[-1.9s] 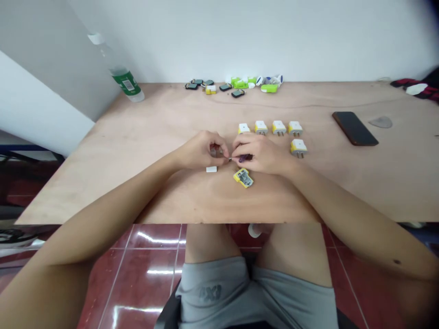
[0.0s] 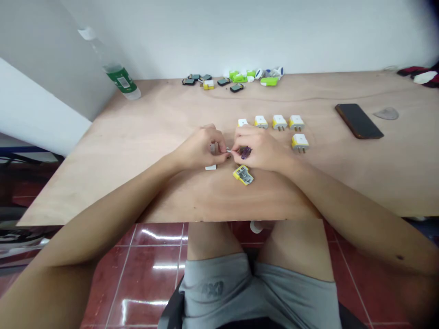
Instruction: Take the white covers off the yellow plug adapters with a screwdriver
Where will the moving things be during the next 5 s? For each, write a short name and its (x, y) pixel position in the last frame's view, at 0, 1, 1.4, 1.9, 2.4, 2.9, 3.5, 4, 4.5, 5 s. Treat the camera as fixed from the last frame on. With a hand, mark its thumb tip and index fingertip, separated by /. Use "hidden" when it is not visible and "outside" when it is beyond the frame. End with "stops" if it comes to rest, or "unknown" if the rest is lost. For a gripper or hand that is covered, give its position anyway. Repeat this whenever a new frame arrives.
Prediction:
small purple-handled screwdriver: (243, 152) (252, 148) (248, 151) (244, 154) (254, 164) (288, 180) (296, 150) (318, 150) (307, 182) (261, 163)
yellow plug adapter: (243, 175) (243, 175) (243, 175) (243, 175) (243, 178) (276, 172) (285, 146) (285, 140) stops
yellow plug adapter: (300, 143) (300, 143) (300, 143) (300, 143) (300, 143) (300, 143) (304, 149) (307, 153) (298, 181) (243, 183)
white adapter cover: (300, 139) (300, 139) (300, 139) (300, 139) (300, 139) (300, 139) hidden hidden (300, 176) (246, 178)
left hand: (227, 155)/(224, 156) (224, 145)/(230, 148) (221, 145)/(230, 149) (220, 143)/(227, 145) (222, 141)/(226, 144) (221, 139)/(221, 140) (211, 136)/(217, 136) (213, 136)/(218, 136) (214, 137)/(220, 137) (222, 145)/(226, 149)
right hand: (234, 151)/(237, 157) (239, 148)/(238, 153) (238, 154)/(238, 161) (232, 158)/(231, 162) (233, 164)/(244, 168) (277, 176)/(266, 173) (293, 152)/(273, 148) (307, 150)/(295, 148) (295, 183)/(283, 172) (242, 164)/(245, 170)

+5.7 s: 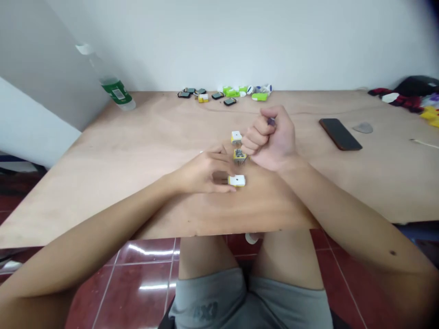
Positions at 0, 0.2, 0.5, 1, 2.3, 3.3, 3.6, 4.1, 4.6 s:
small purple-handled screwdriver: (269, 122) (259, 135) (251, 146) (243, 167) (244, 180) (246, 163) (246, 166) (245, 172) (245, 178)
yellow plug adapter: (236, 182) (237, 180) (238, 179) (239, 180) hidden (239, 187) (239, 188) (238, 192) (238, 194)
white adapter cover: (237, 180) (238, 178) (239, 178) (239, 177) hidden (240, 184) (240, 185) (239, 189) (239, 190)
right hand: (261, 106)/(273, 130) (246, 118)/(264, 141) (237, 131)/(257, 151) (234, 129)/(237, 157) (233, 144)/(260, 164) (230, 140)/(235, 160) unknown

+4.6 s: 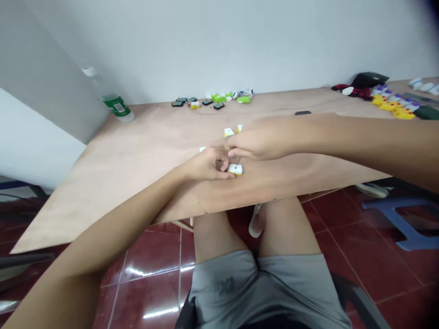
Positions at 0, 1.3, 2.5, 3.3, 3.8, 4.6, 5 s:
small purple-handled screwdriver: (239, 158) (239, 156) (238, 160) (255, 139) (248, 171) (263, 141) (249, 144)
left hand: (237, 179)/(219, 172) (236, 178)/(230, 172) (235, 178)/(229, 172) (236, 180)/(225, 174) (238, 180)/(221, 174) (237, 181)/(231, 176) (238, 181)/(231, 178)
right hand: (235, 156)/(240, 159) (237, 154)/(236, 159) (235, 155)/(231, 159) (241, 141)/(249, 152) (237, 176)/(238, 177) (261, 131)/(256, 149) (245, 128)/(246, 152)

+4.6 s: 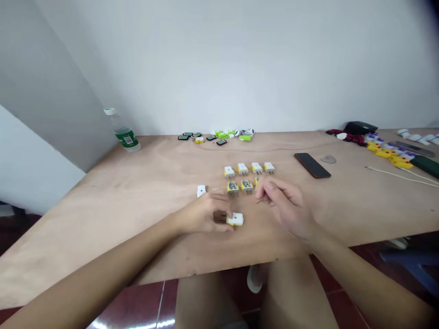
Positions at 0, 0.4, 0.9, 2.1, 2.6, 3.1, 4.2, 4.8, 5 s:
small purple-handled screwdriver: (264, 194) (249, 197) (249, 201) (249, 206) (247, 215) (250, 217) hidden (247, 162) (251, 170)
yellow plug adapter: (235, 220) (235, 220) (235, 221) (235, 221) (234, 221) (232, 221) (245, 238) (234, 214) (233, 210)
white adapter cover: (236, 218) (237, 217) (236, 218) (237, 219) (236, 219) (240, 216) (201, 182) stops
left hand: (236, 232)/(229, 224) (236, 233)/(229, 227) (237, 233)/(229, 228) (237, 232)/(228, 227) (234, 230)/(230, 225) (230, 228)/(232, 217) (242, 245)/(238, 240) (239, 226)/(235, 215) (236, 222)/(235, 212)
right hand: (262, 185)/(256, 201) (246, 181)/(246, 205) (246, 182)/(247, 207) (246, 213)/(239, 209) (241, 223)/(241, 219) (242, 223)/(240, 220) (205, 181)/(199, 181) (247, 150)/(250, 172) (246, 158)/(259, 176)

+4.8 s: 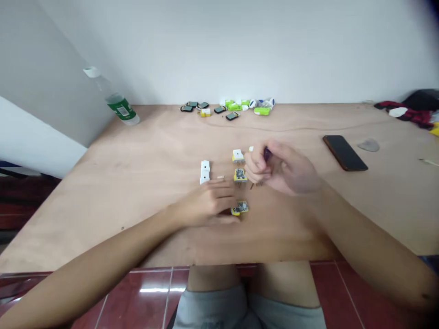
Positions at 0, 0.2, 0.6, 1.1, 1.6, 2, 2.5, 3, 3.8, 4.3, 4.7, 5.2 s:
small purple-handled screwdriver: (264, 157) (267, 166) (260, 173) (257, 176) (260, 171) (262, 171) (263, 169) (250, 196) (250, 196) (257, 177) (257, 184) (255, 190)
right hand: (266, 141)/(266, 171) (263, 150)/(277, 174) (255, 158)/(272, 182) (250, 157)/(261, 182) (253, 155)/(264, 178) (255, 155)/(268, 177) (257, 153)/(269, 177) (262, 161)/(277, 178) (254, 164)/(269, 185) (244, 180)/(260, 189) (246, 183)/(275, 190) (256, 185)/(276, 196)

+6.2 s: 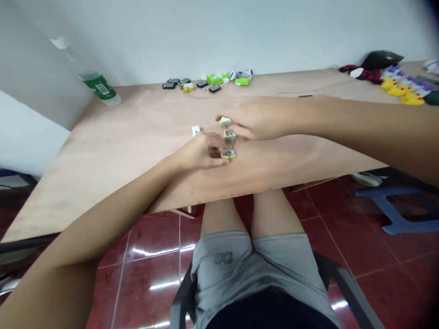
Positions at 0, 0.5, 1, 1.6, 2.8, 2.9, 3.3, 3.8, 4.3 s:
small purple-handled screwdriver: (235, 140) (238, 134) (237, 136) (257, 108) (246, 130) (245, 131) (246, 131) stops
right hand: (230, 134)/(238, 130) (231, 133)/(219, 126) (235, 135)/(227, 134) (242, 113)/(251, 115) (242, 110)/(243, 127) (242, 111)/(243, 128) stops

